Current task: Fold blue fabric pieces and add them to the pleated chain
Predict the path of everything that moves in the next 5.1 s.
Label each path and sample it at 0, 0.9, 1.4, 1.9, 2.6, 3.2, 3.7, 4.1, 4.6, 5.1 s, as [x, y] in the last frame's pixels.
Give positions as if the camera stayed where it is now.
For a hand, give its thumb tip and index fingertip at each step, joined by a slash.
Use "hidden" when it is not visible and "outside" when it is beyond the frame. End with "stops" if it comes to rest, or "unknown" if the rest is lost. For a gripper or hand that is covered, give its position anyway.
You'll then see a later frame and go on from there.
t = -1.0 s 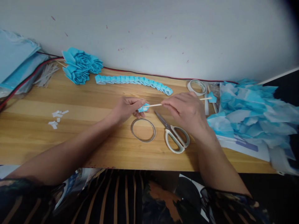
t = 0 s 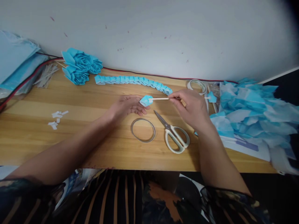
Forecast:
small folded blue fabric piece: [146, 101] [144, 99] [144, 99] [146, 101] [154, 100] [150, 102] [150, 103] [151, 103] [151, 103] [155, 99]
thin wooden stick: [180, 98] [177, 99] [184, 97] [196, 99] stops
left hand: [145, 99]/[146, 105] [150, 105]/[148, 106] [149, 105]/[146, 107] [151, 108]/[148, 111] [147, 105]/[144, 111] [147, 108]/[149, 110] [148, 108]/[148, 111] [145, 110]/[146, 112] [147, 110]/[147, 112] [143, 105]/[142, 108]
right hand: [170, 99]/[166, 101] [168, 99]/[165, 100] [175, 93]/[170, 94] [166, 99]/[161, 99] [159, 103]/[162, 108] [154, 107]/[157, 111] [153, 109]/[154, 113] [153, 109]/[154, 114] [153, 109]/[154, 113] [159, 103]/[162, 108]

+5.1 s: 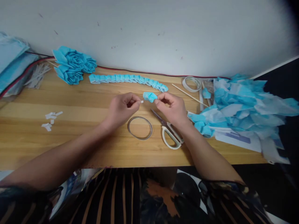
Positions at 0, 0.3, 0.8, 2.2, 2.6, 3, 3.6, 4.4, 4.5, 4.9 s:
small folded blue fabric piece: [150, 96] [162, 89] [161, 89] [177, 91] [170, 91] [169, 90] stops
small white tape backing scrap: [142, 101] [104, 79] [55, 114] hidden hidden hidden hidden hidden hidden hidden
left hand: [139, 103]/[138, 106] [97, 80]/[98, 85] [45, 113]/[49, 113] [153, 91]/[158, 90] [154, 92]/[157, 93] [154, 93]/[156, 94] [154, 93]/[156, 95] [156, 94]/[160, 95] stops
right hand: [154, 101]/[157, 105] [165, 94]/[165, 95] [165, 96]/[166, 93] [182, 92]/[184, 83] [174, 93]/[173, 84] [173, 91]/[171, 83] [171, 92]/[168, 84] [172, 92]/[168, 85] [172, 91]/[168, 85] [175, 88]/[170, 86]

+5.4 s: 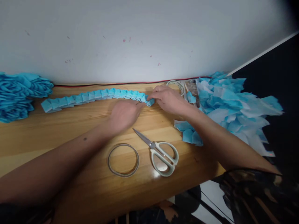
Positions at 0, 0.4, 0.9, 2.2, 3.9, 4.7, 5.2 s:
pleated blue fabric chain: [99, 95] [99, 95] [99, 95] [99, 95] [99, 95] [102, 97] [99, 109]
left hand: [138, 108]/[142, 106] [138, 108]/[142, 106] [137, 108]/[142, 107] [139, 108]/[142, 108] [134, 110]/[144, 106] [97, 99]/[101, 85] [93, 109]/[100, 95]
right hand: [157, 98]/[146, 101] [166, 101]/[154, 100] [166, 103]/[155, 103] [155, 100]/[151, 101] unknown

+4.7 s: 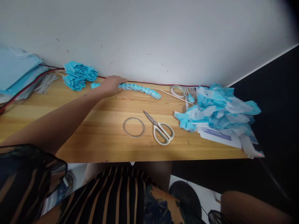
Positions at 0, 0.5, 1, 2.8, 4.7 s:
pleated blue fabric chain: [127, 86] [125, 92] [113, 96] [94, 93] [94, 93]
left hand: [123, 88]/[127, 80] [120, 93]/[125, 86] [106, 100]/[113, 93] [154, 137]/[160, 139] unknown

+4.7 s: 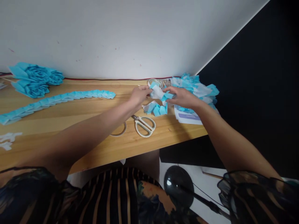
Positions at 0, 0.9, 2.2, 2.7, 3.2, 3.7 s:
blue and white fabric sheet: [158, 93] [107, 93] [99, 103] [103, 103] [108, 103] [101, 110]
right hand: [166, 101]/[161, 92] [160, 112]/[155, 113] [129, 103]/[127, 99] [98, 103]/[100, 103] [106, 104]/[108, 107] [99, 112]/[93, 103]

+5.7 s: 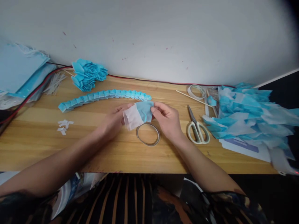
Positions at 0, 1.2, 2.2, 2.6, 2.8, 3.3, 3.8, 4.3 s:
blue and white fabric sheet: [138, 114] [139, 116] [137, 112] [136, 111] [138, 110] [144, 119] [144, 122] [143, 118]
left hand: [136, 104]/[136, 114] [141, 114]/[139, 109] [133, 116]/[130, 119] [130, 114]/[130, 116] [131, 112]/[130, 115] [134, 116]/[131, 121] [140, 116]/[136, 122] [138, 112]/[134, 116]
right hand: [150, 108]/[146, 107] [145, 113]/[142, 103] [140, 120]/[140, 112] [143, 120]/[140, 111] [143, 119]/[140, 115] [151, 109]/[143, 100] [145, 118]/[147, 119] [144, 118]/[145, 117]

